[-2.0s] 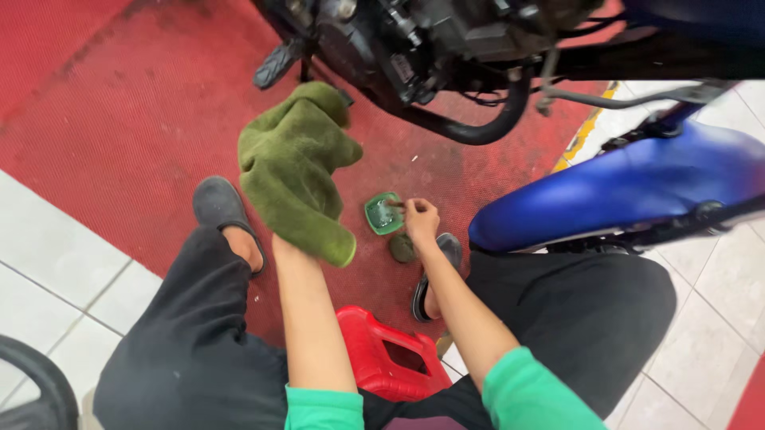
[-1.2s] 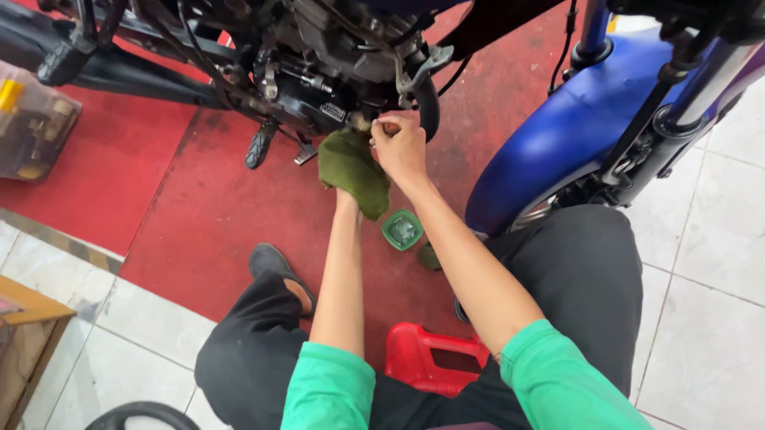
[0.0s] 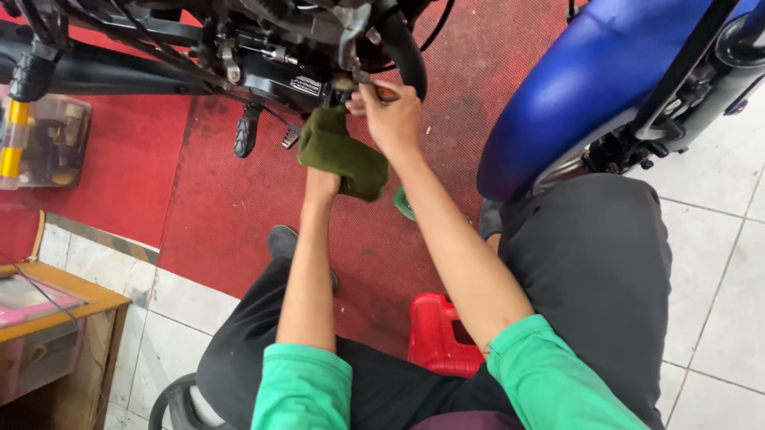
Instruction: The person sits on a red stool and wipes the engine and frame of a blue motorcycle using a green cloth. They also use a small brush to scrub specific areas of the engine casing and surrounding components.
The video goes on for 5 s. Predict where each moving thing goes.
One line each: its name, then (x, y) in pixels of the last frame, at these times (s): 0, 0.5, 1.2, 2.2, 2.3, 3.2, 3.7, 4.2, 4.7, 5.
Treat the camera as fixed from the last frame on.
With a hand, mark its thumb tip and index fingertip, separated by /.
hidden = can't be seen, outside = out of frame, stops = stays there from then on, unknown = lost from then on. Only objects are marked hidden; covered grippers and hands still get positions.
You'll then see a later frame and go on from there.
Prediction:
green cloth: (341, 153) (344, 179) (337, 174) (345, 123) (347, 116) (260, 102) (256, 57) (259, 68) (276, 80) (268, 61)
small brush with orange-tipped handle: (368, 90) (360, 111) (362, 138) (452, 162) (454, 157) (483, 146) (415, 155) (254, 36) (209, 32) (185, 26)
left hand: (345, 136)/(343, 123) (336, 159)/(335, 149) (332, 157)/(324, 145) (359, 110)/(345, 93) (362, 108)/(346, 93) (254, 74)/(232, 66) (262, 46)/(245, 30) (268, 52)/(250, 43) (257, 52)/(258, 65) (272, 43)/(252, 50)
right hand: (361, 75)/(358, 75) (355, 103)/(352, 97) (353, 129)/(356, 119) (448, 171)/(449, 143) (449, 167)/(447, 139) (479, 154)/(478, 126) (414, 165)/(413, 141) (248, 44)/(254, 35) (219, 49)/(221, 38) (199, 49)/(196, 26)

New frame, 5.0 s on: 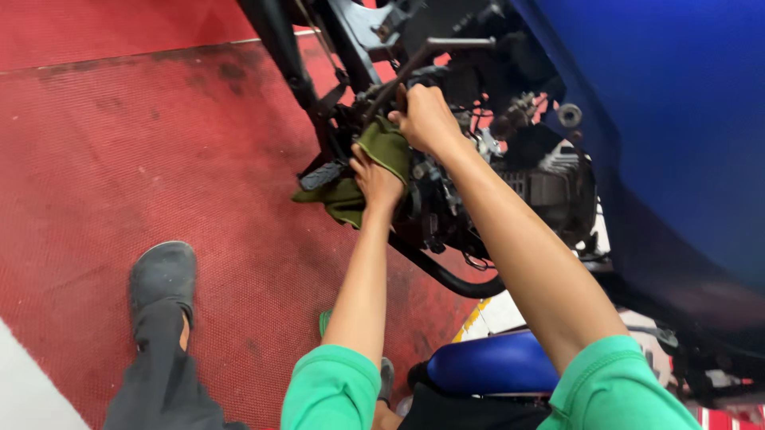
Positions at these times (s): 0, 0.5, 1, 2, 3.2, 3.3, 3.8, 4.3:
green cloth: (378, 153) (366, 169) (355, 180) (349, 162) (378, 165) (367, 170) (375, 195) (369, 171)
small brush with orange-tipped handle: (400, 100) (443, 90) (380, 119) (451, 114) (441, 117) (436, 110) (428, 130) (544, 212)
left hand: (400, 155)/(374, 134) (379, 167)/(375, 158) (360, 172)/(350, 168) (389, 176)/(391, 164) (387, 157)/(391, 147) (383, 162)/(385, 149) (408, 191)/(410, 183) (393, 170)/(395, 162)
right hand: (389, 116)/(403, 108) (431, 98)/(439, 99) (383, 127)/(380, 121) (442, 115)/(450, 117) (428, 129)/(434, 139) (425, 116)/(438, 121) (418, 125)/(425, 136) (534, 209)/(529, 211)

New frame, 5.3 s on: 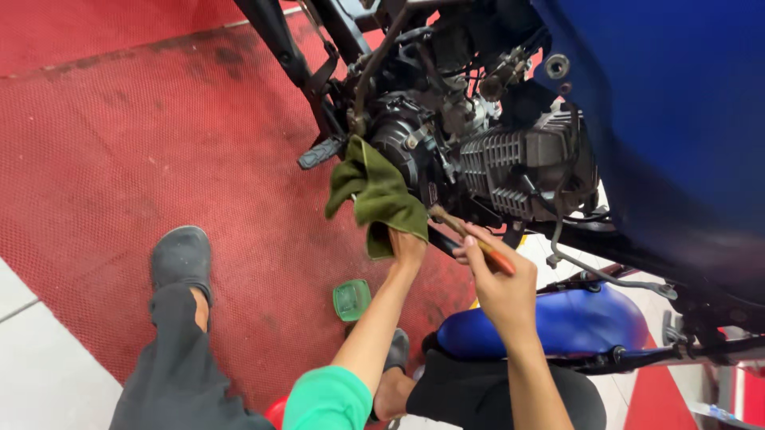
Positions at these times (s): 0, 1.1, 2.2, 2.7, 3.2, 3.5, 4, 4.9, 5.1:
green cloth: (378, 191) (356, 149) (296, 205) (353, 185) (350, 195) (361, 188) (361, 186) (357, 190) (373, 196)
small brush with orange-tipped handle: (473, 240) (492, 251) (378, 289) (403, 219) (406, 200) (344, 140) (315, 127) (376, 150) (422, 193)
left hand: (422, 206)/(420, 198) (394, 159)/(391, 151) (313, 207)/(309, 198) (374, 176)/(376, 166) (354, 181)/(367, 173) (366, 173)/(381, 164) (368, 170)/(379, 157) (366, 164)/(377, 147) (416, 169)/(422, 174)
right hand: (470, 243)/(468, 227) (487, 256)/(485, 239) (383, 289)/(382, 278) (397, 223)/(408, 208) (398, 201)/(405, 188) (337, 143)/(349, 139) (324, 148)/(329, 133) (370, 155)/(389, 159) (411, 182)/(423, 186)

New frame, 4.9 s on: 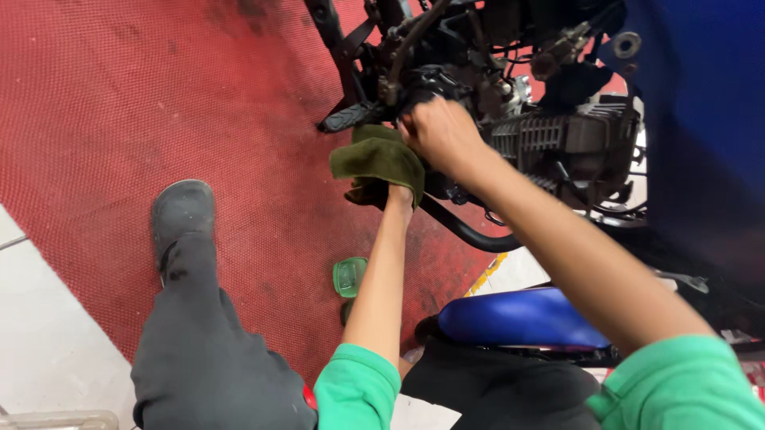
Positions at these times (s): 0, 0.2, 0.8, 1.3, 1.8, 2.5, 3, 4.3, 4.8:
green cloth: (377, 162) (391, 171) (385, 180) (403, 183) (418, 211) (414, 200) (417, 121) (427, 163) (433, 135)
small brush with orange-tipped handle: (406, 121) (451, 169) (447, 191) (471, 160) (477, 143) (471, 206) (516, 227) hidden hidden
red plastic stool: (310, 398) (310, 398) (310, 398) (310, 398) (310, 398) (310, 398) (310, 398) (299, 416) (272, 371)
left hand: (391, 136)/(402, 120) (440, 148)/(444, 154) (414, 162)/(417, 158) (407, 156)/(421, 155) (419, 174)/(428, 179) (436, 185)/(445, 186) (461, 142)/(460, 126) (477, 125)/(477, 117) (437, 148)/(444, 143)
right hand: (401, 124)/(418, 132) (442, 156)/(451, 162) (446, 190)/(448, 180) (464, 162)/(471, 148) (473, 134)/(472, 131) (467, 203)/(464, 199) (516, 222)/(512, 212) (290, 403)/(292, 418) (289, 360)/(281, 373)

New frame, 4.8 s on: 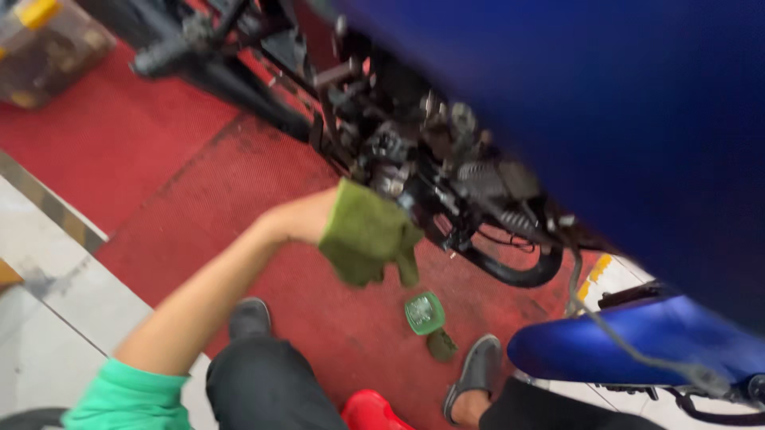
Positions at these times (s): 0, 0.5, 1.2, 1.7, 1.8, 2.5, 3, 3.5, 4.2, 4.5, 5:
green cloth: (367, 233) (394, 237) (329, 235) (421, 269) (437, 253) (359, 369) (358, 355) (355, 334) (377, 306) (379, 296) (359, 293)
small brush with orange-tipped handle: hidden hidden (378, 291) (462, 316) (482, 310) hidden hidden (403, 384) (450, 351) (385, 405) (440, 394)
red plastic stool: (374, 412) (335, 350) (232, 428) (232, 428) (232, 428) (352, 411) (335, 374) (339, 364) (335, 375) stops
left hand: (371, 248)/(388, 229) (393, 249)/(412, 234) (357, 262)/(355, 225) (170, 366)/(166, 365) (201, 405)/(193, 413) (251, 399)/(249, 389) (240, 377)/(240, 366) (160, 344)/(158, 329) (386, 305)/(383, 289) (392, 282)/(413, 281) (361, 307)/(388, 307)
right hand: (384, 402)/(386, 411) (352, 362)/(355, 363) (380, 285)/(371, 289) (454, 278)/(453, 264) (459, 273)/(458, 260) (352, 395)/(360, 377) (352, 387)/(361, 371) (356, 349)/(363, 347) (376, 307)/(385, 305) (333, 389)/(341, 372) (419, 342)/(422, 324)

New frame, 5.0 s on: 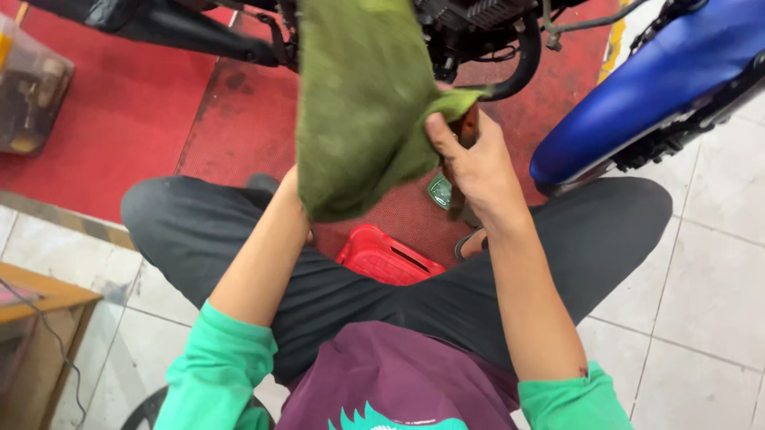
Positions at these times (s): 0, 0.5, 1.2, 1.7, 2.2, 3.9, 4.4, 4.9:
green cloth: (362, 107) (400, 105) (296, 75) (307, 118) (348, 144) (329, 113) (325, 90) (327, 93)
small brush with orange-tipped handle: (464, 161) (417, 79) (341, 115) (387, 89) (426, 121) hidden outside outside
left hand: (369, 121)/(394, 120) (330, 87)/(321, 63) (343, 89)/(331, 78) (336, 88)/(348, 94) (330, 92)/(364, 124) (361, 43)/(367, 35) (362, 52)/(366, 29) (375, 45)/(368, 26)
right hand: (427, 118)/(427, 114) (406, 78)/(427, 69) (307, 114)/(353, 102) (356, 90)/(375, 90) (401, 100)/(424, 123) unknown

